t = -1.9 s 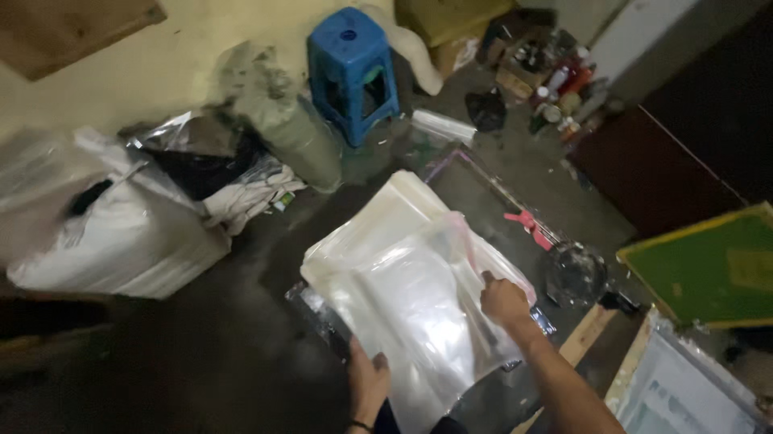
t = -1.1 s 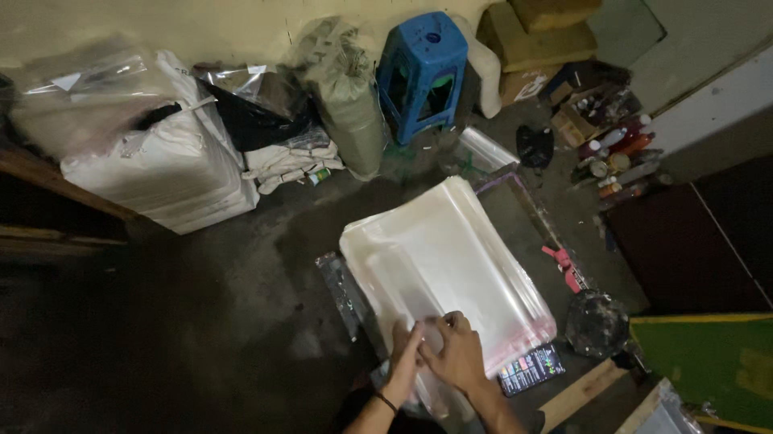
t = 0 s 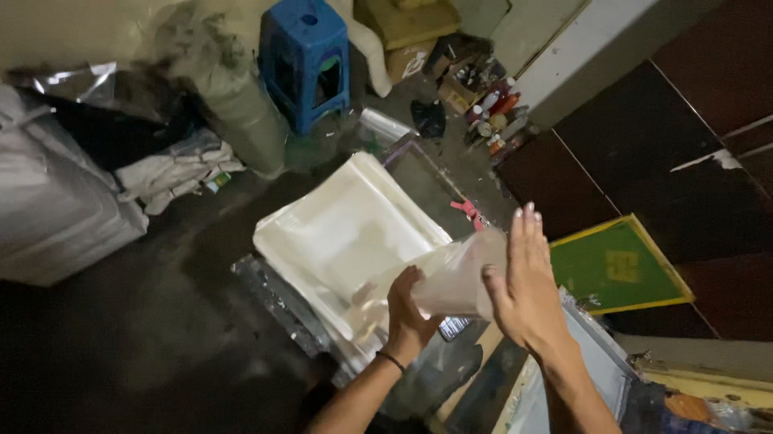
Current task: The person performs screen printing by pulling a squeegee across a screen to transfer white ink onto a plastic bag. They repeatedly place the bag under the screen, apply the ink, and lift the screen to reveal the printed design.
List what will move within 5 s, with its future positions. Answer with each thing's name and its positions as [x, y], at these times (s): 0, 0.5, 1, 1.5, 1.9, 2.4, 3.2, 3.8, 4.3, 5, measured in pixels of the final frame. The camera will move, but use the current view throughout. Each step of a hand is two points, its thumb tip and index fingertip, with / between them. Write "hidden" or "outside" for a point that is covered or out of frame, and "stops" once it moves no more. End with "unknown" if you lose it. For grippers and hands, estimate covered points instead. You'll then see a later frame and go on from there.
clear plastic bag: [441, 287] [431, 289] [427, 285] [433, 279] [433, 266] [433, 268] [428, 279] [439, 250] [403, 320] [395, 304]
left hand: [448, 312]/[417, 274] [454, 322]/[408, 267] [440, 326]/[401, 251] [432, 304]/[396, 232] [426, 293]/[391, 219] [423, 289]/[393, 216] [413, 276]/[392, 214] [405, 224]/[406, 196] [425, 279]/[443, 249] [364, 257]/[358, 222]
right hand: [489, 265]/[518, 212] [447, 287]/[483, 210] [446, 304]/[482, 211] [450, 319]/[496, 210] [444, 307]/[484, 207] [452, 302]/[493, 203] [414, 323]/[456, 303] [454, 282]/[462, 272] [436, 325]/[425, 334] [445, 325]/[458, 328]

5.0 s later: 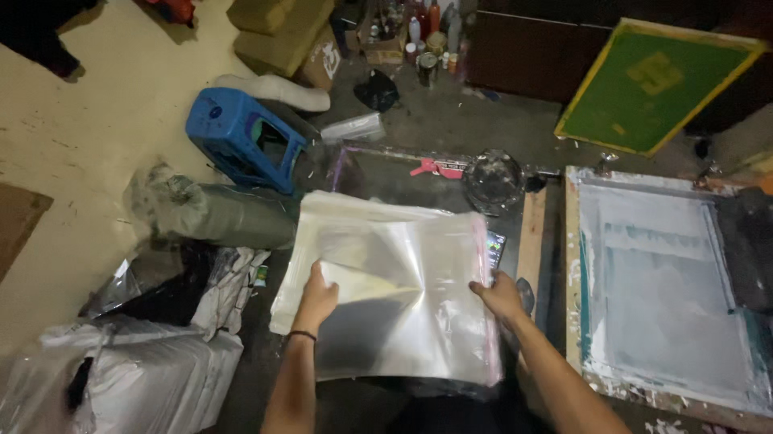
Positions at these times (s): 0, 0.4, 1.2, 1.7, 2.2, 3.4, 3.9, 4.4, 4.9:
clear plastic bag: [405, 299] [412, 296] [405, 287] [402, 280] [386, 236] [397, 272] [409, 295] [410, 292] [418, 277]
left hand: [342, 287]/[323, 260] [361, 293]/[329, 271] [346, 279]/[330, 262] [352, 277]/[328, 269] [339, 285]/[320, 279] [337, 302]/[319, 305] [343, 270]/[327, 253] [359, 282]/[325, 273] [374, 270]/[368, 251]
right hand: [468, 283]/[488, 273] [465, 284]/[477, 274] [461, 270]/[467, 258] [450, 260]/[459, 250] [439, 263]/[444, 264] [441, 260]/[456, 247] [454, 251]/[461, 243] [453, 252]/[462, 245] [560, 346]/[553, 342]

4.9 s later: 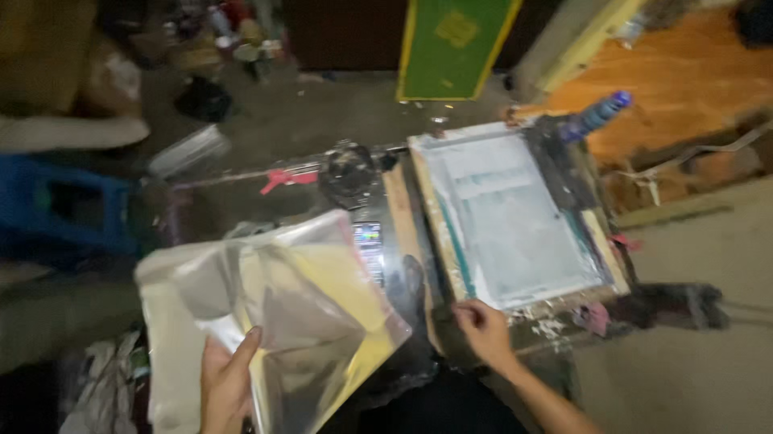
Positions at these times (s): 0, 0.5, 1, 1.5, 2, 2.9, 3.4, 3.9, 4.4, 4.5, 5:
clear plastic bag: [308, 313] [310, 327] [412, 338] [540, 274] [506, 248] [531, 249] [533, 246] [542, 250] [539, 251] [538, 250] [533, 258]
wooden screen printing frame: [513, 219] [516, 227] [586, 171] [594, 145] [581, 145] [582, 145] [576, 145] [576, 151] [569, 153] [567, 153] [563, 160]
left hand: [254, 330]/[241, 311] [285, 374]/[251, 337] [414, 329]/[397, 316] [471, 260]/[449, 241] [458, 236]/[433, 225] [460, 241]/[445, 225] [453, 241]/[436, 231] [462, 238]/[438, 235] [493, 315]/[482, 287] [488, 312]/[482, 286] [476, 308]/[471, 289]
right hand: [459, 311]/[453, 309] [562, 316]/[566, 310] [676, 224]/[662, 223] [694, 179]/[676, 181] [697, 175]/[676, 171] [694, 184]/[671, 180] [699, 186]/[670, 186] [700, 192]/[671, 191] [701, 195]/[668, 197] [699, 196]/[667, 197] [692, 205]/[662, 204]

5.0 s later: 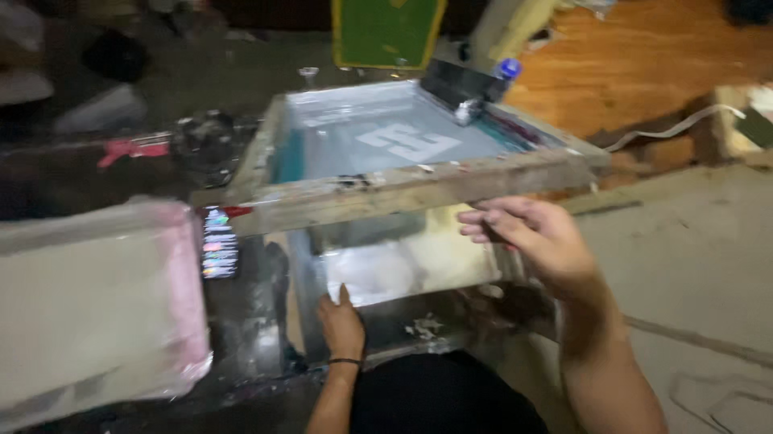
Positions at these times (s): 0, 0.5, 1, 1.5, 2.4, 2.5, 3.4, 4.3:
clear plastic bag: [408, 256] [408, 259] [411, 260] [414, 282] hidden hidden hidden hidden
wooden screen printing frame: [408, 147] [410, 149] [414, 150] [411, 177] [400, 210] [398, 212] [385, 209] [385, 209]
black squeegee: [461, 88] [461, 88] [461, 88] [461, 88] [461, 88] [461, 88] [441, 143] [355, 107]
left hand: [343, 308]/[342, 287] [431, 274]/[441, 257] [437, 276]/[446, 261] [251, 289]/[275, 280] [300, 309]/[311, 310] [304, 306]/[300, 314] [319, 310]/[316, 328] [318, 313]/[317, 327]
right hand: [491, 215]/[472, 211] [501, 212]/[481, 212] [504, 219]/[482, 228] [478, 273]/[472, 264] [481, 335]/[482, 308] [492, 311]/[489, 302] [439, 152]/[462, 141] [365, 122]/[350, 116]

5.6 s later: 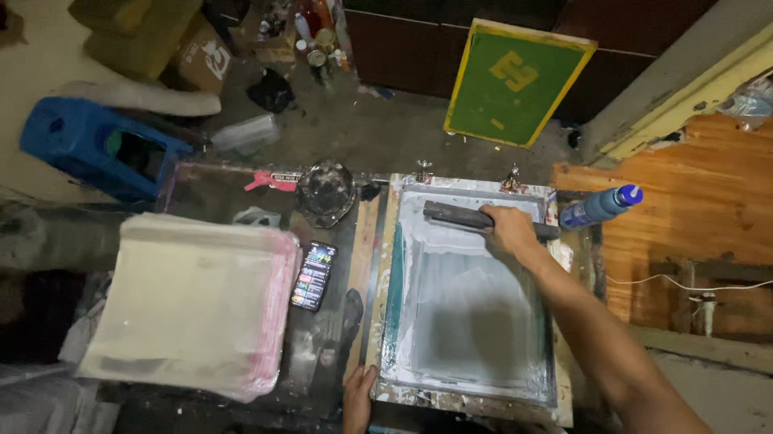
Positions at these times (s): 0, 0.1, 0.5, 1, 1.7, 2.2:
black squeegee: [489, 221] [488, 232] [470, 218] [468, 347] [481, 270] [482, 266]
right hand: [490, 229]/[481, 212] [489, 241]/[480, 226] [469, 229]/[461, 214] [475, 339]/[460, 339] [486, 275]/[477, 261] [477, 278]/[483, 256]

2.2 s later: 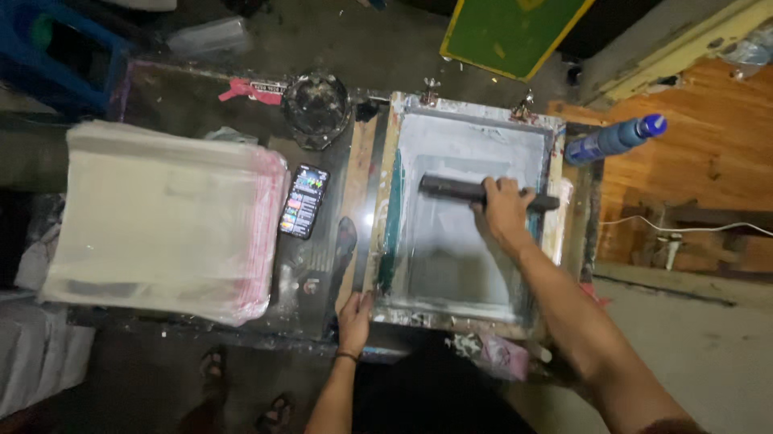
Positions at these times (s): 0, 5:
left hand: [369, 297]/[370, 298] [403, 274]/[385, 266]

